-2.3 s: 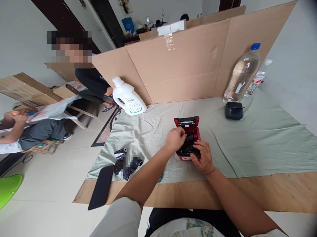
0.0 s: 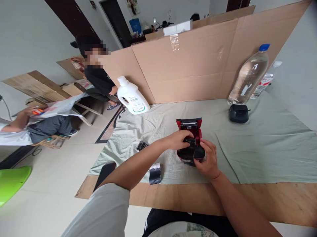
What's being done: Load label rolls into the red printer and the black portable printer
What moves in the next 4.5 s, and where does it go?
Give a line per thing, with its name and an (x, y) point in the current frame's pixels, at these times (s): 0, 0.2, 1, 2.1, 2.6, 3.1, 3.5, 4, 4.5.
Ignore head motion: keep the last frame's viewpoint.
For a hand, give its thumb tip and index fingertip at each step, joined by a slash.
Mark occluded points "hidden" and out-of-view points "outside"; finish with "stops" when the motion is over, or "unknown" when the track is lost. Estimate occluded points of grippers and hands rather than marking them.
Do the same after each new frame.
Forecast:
red printer with black lid: (190, 143) (189, 142) (190, 143) (191, 144) (159, 120) (148, 117) stops
black portable printer: (239, 114) (239, 114) (239, 114) (239, 114) (239, 114) (239, 114) (233, 112) (221, 121) (191, 150)
left hand: (189, 146)/(194, 141) (190, 142)/(192, 137) (181, 133)/(181, 120) (179, 150)/(177, 140) (151, 123)/(154, 120) (140, 119)/(139, 118) (188, 150)/(188, 140) (197, 173)/(199, 159) (181, 157)/(182, 148)
right hand: (193, 156)/(198, 144) (190, 157)/(192, 151) (191, 159)/(192, 153) (192, 160)/(203, 144) unknown

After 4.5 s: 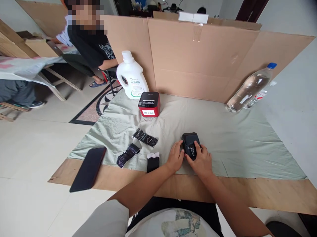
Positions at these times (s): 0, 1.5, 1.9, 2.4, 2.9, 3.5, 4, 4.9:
black label roll: hidden hidden hidden (192, 141) (195, 140) (195, 139) (190, 142) (139, 162)
left hand: (182, 150)/(184, 141) (183, 143)/(188, 133) (184, 143)/(188, 133) (185, 143)/(187, 134) (193, 143)/(193, 137) (193, 143)/(193, 139) (185, 140)/(191, 135) (127, 153)/(136, 149)
right hand: (187, 153)/(196, 141) (187, 155)/(192, 146) (184, 157)/(193, 144) (204, 142)/(201, 132) (204, 141)/(199, 135) (203, 141)/(198, 135) stops

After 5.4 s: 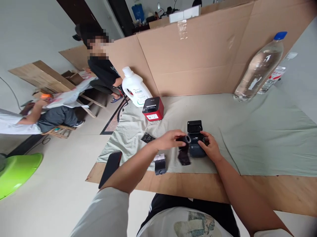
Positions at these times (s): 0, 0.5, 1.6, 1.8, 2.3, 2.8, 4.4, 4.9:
black portable printer: (197, 142) (196, 143) (196, 142) (196, 142) (198, 144) (197, 143) (245, 110) (245, 110)
black label roll: (185, 146) (198, 139) (199, 140) (199, 141) hidden hidden hidden hidden
left hand: (185, 144)/(188, 138) (195, 139)/(197, 135) (197, 140)/(197, 140) (195, 132)/(195, 132) (191, 140)/(194, 135) (196, 146)/(198, 140) (188, 141)/(191, 139) unknown
right hand: (199, 141)/(201, 132) (201, 144)/(201, 135) (199, 144)/(201, 134) (197, 148)/(200, 135) (208, 137)/(207, 133) (201, 141)/(199, 142) (144, 112)/(154, 100) (142, 114)/(155, 101)

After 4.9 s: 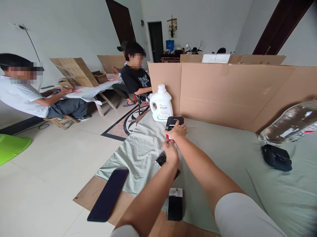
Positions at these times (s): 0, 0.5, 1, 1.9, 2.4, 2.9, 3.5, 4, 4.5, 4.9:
red printer with black lid: (175, 128) (192, 133) (232, 183) (234, 182) (237, 182) (243, 187) (239, 190) (236, 188) (239, 187) (241, 189)
black label roll: hidden hidden hidden hidden (230, 178) (224, 176) (187, 189) (149, 173) (149, 171) (149, 169)
black label strip with white streaks: (166, 165) (166, 165) (166, 165) (166, 165) (166, 165) (166, 165) (166, 165) (166, 165) (207, 185) (228, 185)
right hand: (164, 132)/(180, 121) (192, 136)/(197, 130) (234, 199)/(246, 182) (237, 199)/(233, 195) (250, 207)/(246, 191) (254, 206)/(250, 193) (252, 207)/(246, 193) (250, 206)/(245, 192) (243, 204)/(247, 192) (232, 205)/(248, 192)

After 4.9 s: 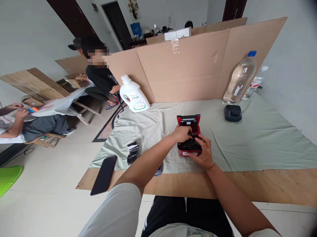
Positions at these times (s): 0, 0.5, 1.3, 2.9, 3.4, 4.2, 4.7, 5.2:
red printer with black lid: (189, 138) (189, 138) (190, 139) (155, 120) (147, 119) stops
black portable printer: (233, 113) (233, 113) (233, 113) (233, 113) (233, 113) (204, 126) (189, 136) (189, 137)
left hand: (191, 137)/(192, 133) (195, 134)/(192, 134) (180, 132)/(184, 125) (149, 120)/(151, 119) (139, 122)/(137, 121) (190, 148)/(189, 139) (158, 125)/(157, 122) (167, 134)/(164, 128)
right hand: (189, 151)/(196, 139) (192, 150)/(192, 147) (190, 151)/(192, 146) (153, 126)/(159, 116) (178, 117)/(182, 111) (200, 130)/(206, 121) (183, 143)/(190, 132) (183, 144)/(191, 132)

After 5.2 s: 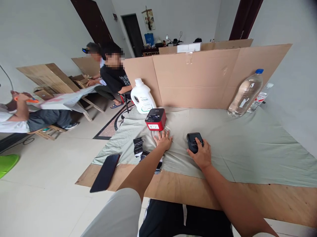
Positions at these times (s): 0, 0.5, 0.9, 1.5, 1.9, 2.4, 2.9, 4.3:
black label roll: hidden hidden hidden hidden hidden hidden (198, 139) (152, 171)
left hand: (172, 137)/(169, 131) (187, 139)/(188, 137) (189, 142)/(188, 133) (188, 142)/(191, 133) (191, 141)/(192, 134) (194, 142)/(192, 133) (198, 138)/(198, 137) (158, 160)/(160, 159)
right hand: (188, 149)/(196, 138) (193, 146)/(197, 140) (199, 143)/(200, 137) (198, 143)/(202, 135) (198, 143)/(202, 134) (198, 143)/(199, 136) (204, 140)/(201, 136) (203, 140)/(202, 138)

